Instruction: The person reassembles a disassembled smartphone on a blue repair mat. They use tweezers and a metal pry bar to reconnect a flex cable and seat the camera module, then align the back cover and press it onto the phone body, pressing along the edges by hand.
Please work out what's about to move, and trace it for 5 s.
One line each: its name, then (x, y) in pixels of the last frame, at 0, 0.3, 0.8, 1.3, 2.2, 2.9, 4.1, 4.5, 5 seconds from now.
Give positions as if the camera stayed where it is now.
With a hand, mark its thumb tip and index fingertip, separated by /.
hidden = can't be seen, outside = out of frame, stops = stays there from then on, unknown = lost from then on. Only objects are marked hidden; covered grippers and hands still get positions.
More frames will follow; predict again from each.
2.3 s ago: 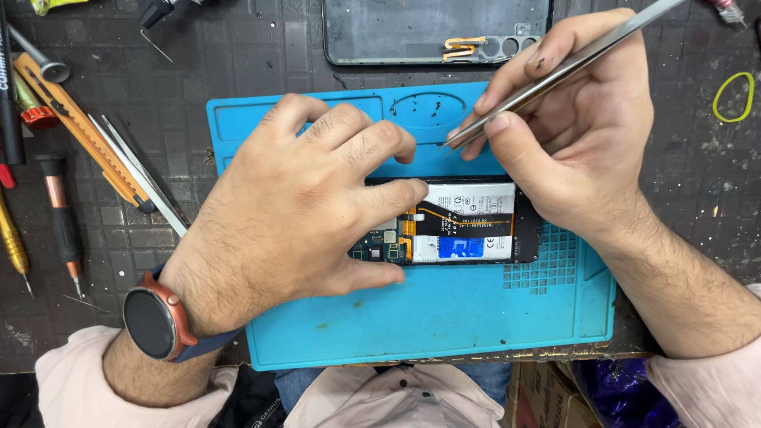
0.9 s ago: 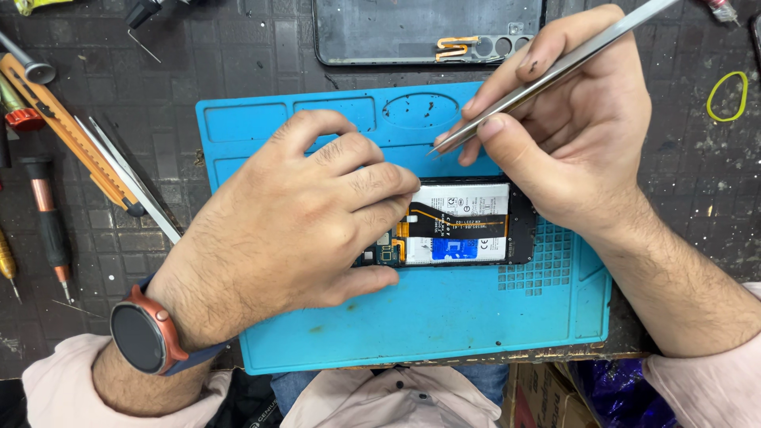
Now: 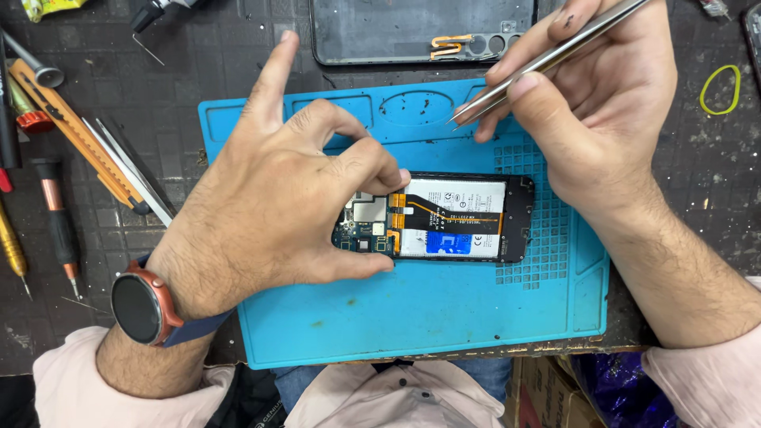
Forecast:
opened smartphone body with exposed battery: (430, 216) (431, 216) (430, 211) (430, 210) (434, 205) (452, 205) stops
metal tweezers: (556, 57) (598, 53) (462, 153) (462, 167) (557, 81) (551, 82) (526, 98) (538, 98) (532, 106)
left hand: (383, 258)/(382, 185) (388, 258)/(377, 183) (388, 255)/(392, 173) (387, 242)/(419, 150) (440, 164)/(445, 141) (448, 154)/(459, 130) (444, 142)/(448, 110) (451, 147)/(451, 115) (448, 148)/(452, 111)
right hand: (522, 76)/(567, 34) (576, 64)/(580, 46) (451, 256)/(476, 152) (449, 256)/(472, 163) (518, 145)/(521, 127) (497, 136)/(511, 127) (502, 157)/(503, 161) (503, 153)/(511, 165) (509, 162)/(502, 164)

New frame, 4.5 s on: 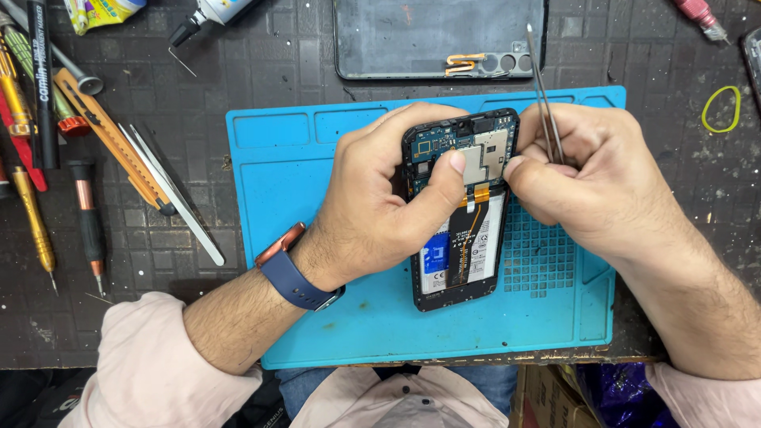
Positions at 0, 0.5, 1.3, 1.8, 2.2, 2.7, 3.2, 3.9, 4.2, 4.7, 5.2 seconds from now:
opened smartphone body with exposed battery: (459, 212) (458, 212) (457, 210) (453, 211) (452, 210) (449, 209) (430, 208) stops
metal tweezers: (547, 113) (541, 120) (536, 133) (535, 132) (537, 142) (525, 147) (516, 150) (579, 64) (653, 33) (660, 57) (647, 96)
left hand: (462, 158)/(463, 127) (460, 159)/(464, 124) (458, 155)/(461, 126) (456, 156)/(458, 128) (453, 156)/(456, 123) (448, 154)/(453, 132) (450, 160)/(439, 139) (465, 172)/(433, 110) (459, 174)/(437, 118) stops
right hand: (512, 165)/(520, 176) (517, 173)/(510, 175) (519, 178)/(505, 179) (509, 176)/(519, 191) (514, 183)/(508, 195) (510, 202)/(493, 190) (484, 200)/(471, 180) (547, 110)/(525, 86) (618, 58)/(570, 64) (634, 82)/(577, 86) (585, 127)/(546, 123)

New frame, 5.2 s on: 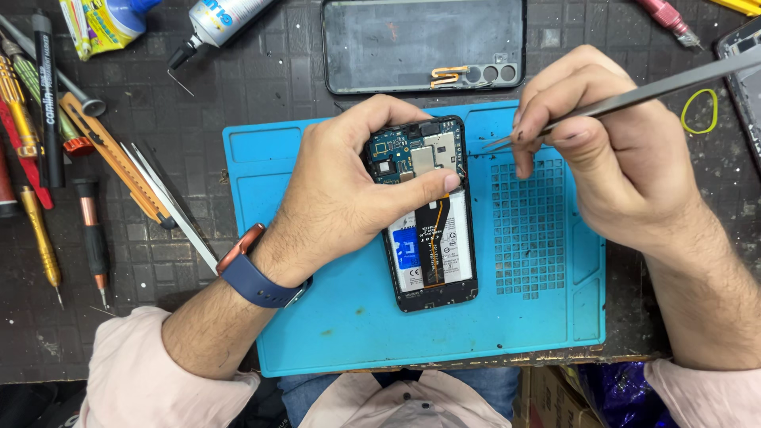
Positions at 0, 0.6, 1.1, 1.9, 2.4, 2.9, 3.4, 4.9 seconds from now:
metal tweezers: (624, 101) (563, 119) (578, 115) (587, 129) (588, 114) (603, 105) (543, 106) (510, 137)
right hand: (567, 133)/(531, 129) (518, 171)/(521, 142) (517, 158)/(528, 136) (510, 169)/(524, 142) (512, 154)/(528, 133) (530, 145)/(545, 121) (524, 136)/(507, 136) (489, 173)/(486, 181)

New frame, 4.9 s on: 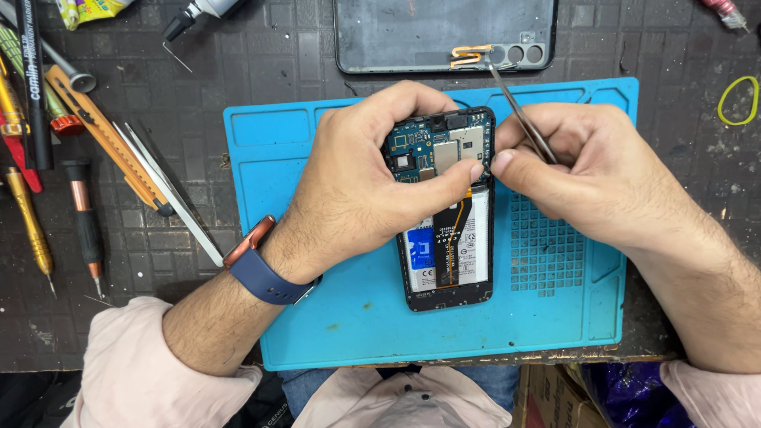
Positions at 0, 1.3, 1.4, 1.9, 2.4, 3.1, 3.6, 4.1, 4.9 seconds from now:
opened smartphone body with exposed battery: (444, 212) (445, 215) (444, 216) (478, 224) (481, 191) (441, 237) (426, 233) (434, 236) (434, 236)
metal tweezers: (527, 125) (558, 98) (593, 73) (586, 67) (568, 59) (562, 60) (614, 66) (602, 209) (552, 231)
dark phone back cover: (445, 27) (445, 27) (445, 27) (445, 27) (444, 20) (446, 15) (442, 14) (441, 87) (426, 135)
left hand: (472, 172)/(452, 121) (475, 171)/(462, 133) (475, 168)/(460, 141) (471, 219)/(474, 132) (460, 179)/(463, 115) (464, 285)/(499, 173) (440, 285)/(480, 210) (466, 202)/(473, 174) (472, 195)/(481, 167)
right hand: (503, 163)/(498, 171) (535, 121)/(533, 112) (564, 86)/(578, 64) (550, 79)/(558, 58) (539, 75)/(551, 47) (538, 58)/(559, 54) (579, 55)/(598, 61) (567, 137)/(601, 125) (518, 162)/(545, 146)

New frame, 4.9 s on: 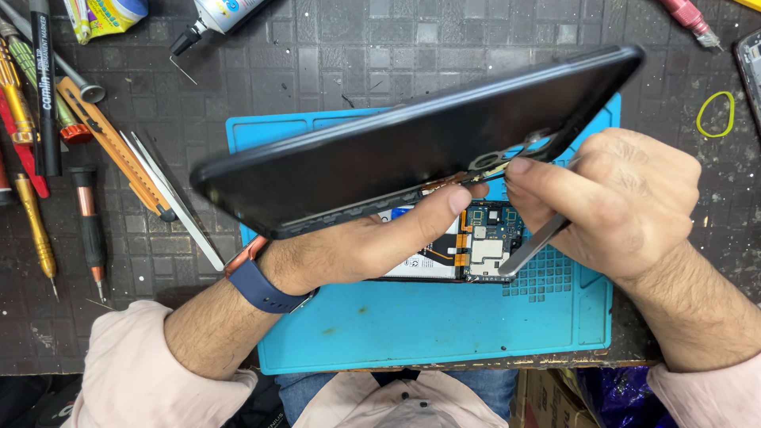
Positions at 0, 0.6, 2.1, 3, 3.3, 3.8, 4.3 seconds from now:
metal tweezers: (542, 238) (515, 214) (518, 198) (522, 195) (522, 194) (518, 199) (527, 211)
dark phone back cover: (419, 145) (400, 141) (399, 128) (402, 127) (405, 126) (404, 131) (408, 136)
left hand: (464, 202)/(473, 176) (459, 204)/(464, 174) (467, 185)/(475, 147) (468, 184)/(477, 145) (470, 182)/(478, 143) (472, 186)/(475, 156) (476, 198)/(482, 158)
right hand: (510, 171)/(533, 155) (507, 162)/(515, 160) (517, 153)/(525, 152) (509, 157)/(529, 150) (505, 154)/(521, 150) (509, 156)/(524, 156) (534, 159)/(528, 154)

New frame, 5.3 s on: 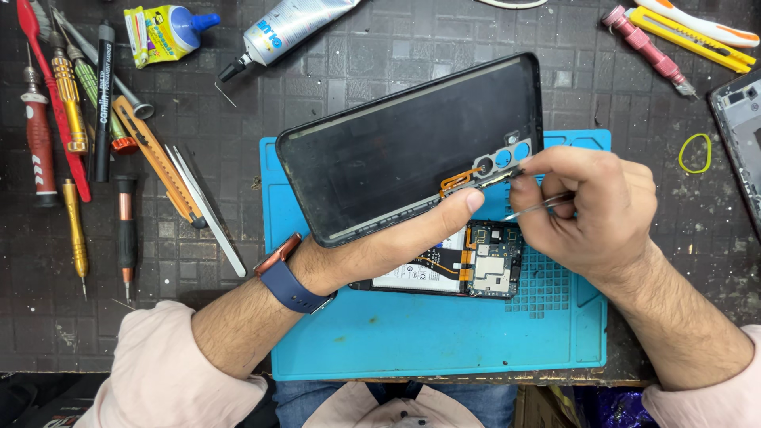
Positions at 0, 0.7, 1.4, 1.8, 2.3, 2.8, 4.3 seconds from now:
metal tweezers: (545, 206) (561, 194) (562, 200) (546, 207) (533, 209) (604, 203) (573, 204)
dark phone back cover: (413, 147) (424, 156) (431, 165) (412, 147) (413, 150) (414, 150) (418, 169)
left hand: (473, 203)/(476, 182) (472, 202)/(472, 182) (470, 210)/(456, 193) (472, 205)/(473, 187) (474, 208)/(472, 181) (468, 205)/(471, 179) (461, 212)/(444, 211)
right hand: (522, 173)/(539, 157) (526, 163)/(557, 150) (523, 167)/(541, 156) (506, 175)/(525, 167) (513, 171)/(524, 169) (541, 179)/(592, 145) (520, 200)/(550, 179)

